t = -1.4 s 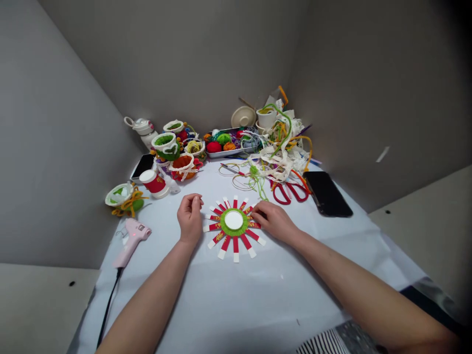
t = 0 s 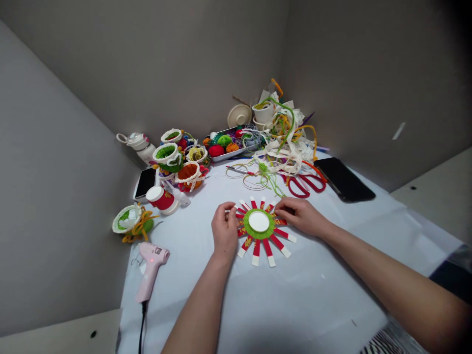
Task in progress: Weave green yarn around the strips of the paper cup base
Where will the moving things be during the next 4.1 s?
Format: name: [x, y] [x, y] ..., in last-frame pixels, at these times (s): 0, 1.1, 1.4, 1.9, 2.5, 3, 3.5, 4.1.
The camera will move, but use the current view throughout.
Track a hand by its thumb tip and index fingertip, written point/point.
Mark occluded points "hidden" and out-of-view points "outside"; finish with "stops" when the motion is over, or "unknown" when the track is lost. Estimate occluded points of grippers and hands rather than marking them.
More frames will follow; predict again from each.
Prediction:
left hand: [233, 209]/[235, 209] [278, 248]/[259, 213] [269, 235]/[258, 212] [265, 237]/[258, 213] [266, 238]/[260, 218] [255, 230]/[257, 214] [252, 231]/[258, 213] [259, 238]/[262, 216]
right hand: [276, 210]/[275, 215] [277, 212]/[278, 218] [277, 213]/[279, 219] [276, 213]/[278, 219] [277, 216]/[278, 221] [280, 220]/[279, 224] [283, 224]/[280, 227] [293, 233]/[286, 235]

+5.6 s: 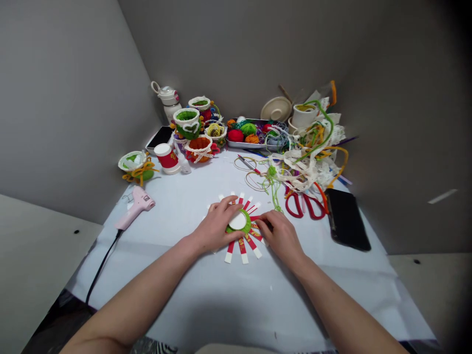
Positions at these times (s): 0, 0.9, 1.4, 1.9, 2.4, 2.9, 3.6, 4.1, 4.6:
left hand: [245, 233]/[245, 209] [233, 229]/[240, 210] [232, 232]/[241, 213] [239, 232]/[246, 225] [239, 231]/[244, 231] [237, 231]/[245, 229] [236, 231]/[243, 231] [230, 228]/[244, 230] [230, 227]/[244, 232]
right hand: [259, 219]/[259, 224] [269, 260]/[260, 260] [260, 227]/[259, 234] [259, 226]/[258, 233] [259, 229]/[259, 236] [260, 230]/[258, 236] [260, 231]/[258, 237] [259, 237]/[257, 242] [261, 247]/[256, 251]

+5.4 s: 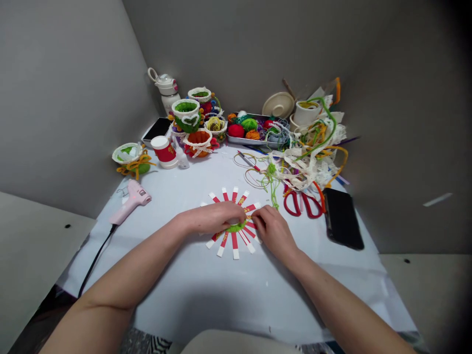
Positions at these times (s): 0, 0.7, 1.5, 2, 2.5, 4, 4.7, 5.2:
left hand: [232, 223]/[242, 229] [237, 223]/[246, 215] [241, 232]/[247, 224] [240, 227]/[245, 226] [244, 224]/[251, 231] [241, 230]/[252, 228] [238, 228]/[253, 220] [246, 243]/[251, 226]
right hand: [256, 216]/[253, 222] [258, 215]/[256, 220] [264, 262]/[256, 262] [262, 224]/[261, 230] [256, 225]/[254, 230] [260, 217]/[260, 223] [265, 227]/[259, 229] [273, 260]/[264, 257]

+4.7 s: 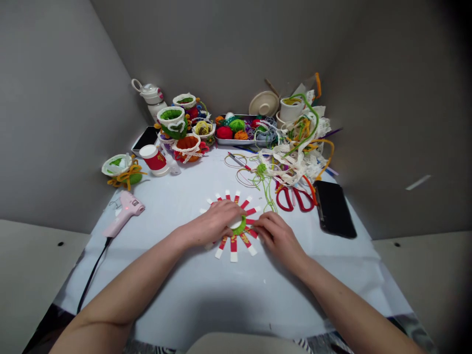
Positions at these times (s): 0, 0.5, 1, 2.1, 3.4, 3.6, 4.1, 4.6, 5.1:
left hand: [233, 229]/[246, 219] [241, 243]/[245, 226] [242, 245]/[245, 227] [236, 233]/[243, 232] [243, 243]/[243, 232] [242, 243]/[242, 232] [242, 242]/[243, 234] [240, 232]/[246, 213] [237, 234]/[243, 244]
right hand: [258, 226]/[252, 228] [268, 257]/[259, 255] [269, 234]/[266, 238] [265, 242]/[257, 243] [273, 262]/[263, 260] [273, 248]/[265, 249] [257, 217]/[255, 222] [258, 220]/[254, 223] [270, 261]/[258, 258]

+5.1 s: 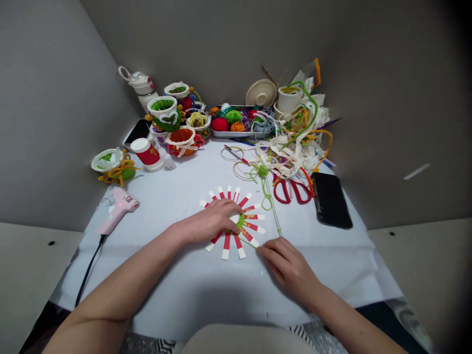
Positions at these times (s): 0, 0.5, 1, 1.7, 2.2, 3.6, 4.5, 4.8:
green yarn with small ball: [263, 173] [264, 175] [264, 176] [264, 176] [259, 185] [258, 185] [261, 189] [260, 189]
left hand: [234, 228]/[241, 237] [230, 224]/[247, 224] [233, 222]/[242, 231] [234, 224]/[240, 215] [232, 229]/[240, 221] [234, 229]/[241, 223] [232, 226]/[240, 224] [234, 229]/[242, 217]
right hand: [267, 254]/[256, 251] [259, 224]/[260, 230] [251, 221]/[250, 225] [251, 225]/[249, 229] [259, 258]/[251, 258] [261, 241]/[254, 243] [255, 210]/[254, 215] [256, 212]/[254, 217]

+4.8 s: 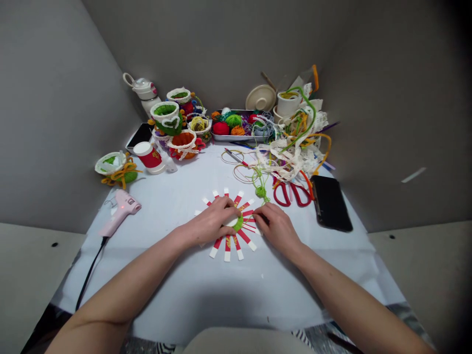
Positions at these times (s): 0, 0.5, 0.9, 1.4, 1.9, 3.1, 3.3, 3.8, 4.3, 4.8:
green yarn with small ball: [260, 192] [260, 192] [264, 201] [264, 199] [265, 200] stops
left hand: [235, 231]/[242, 220] [238, 235]/[238, 229] [237, 234]/[238, 228] [238, 234]/[239, 229] [236, 226]/[240, 232] [235, 230]/[243, 220] [236, 231]/[243, 222] [236, 236]/[244, 225] stops
right hand: [256, 214]/[254, 219] [259, 240]/[254, 243] [263, 259]/[256, 261] [255, 215]/[255, 222] [251, 225]/[252, 230] [263, 252]/[259, 257] [262, 252]/[259, 258] [265, 255]/[258, 256] [259, 235]/[259, 240] [254, 220]/[253, 226]

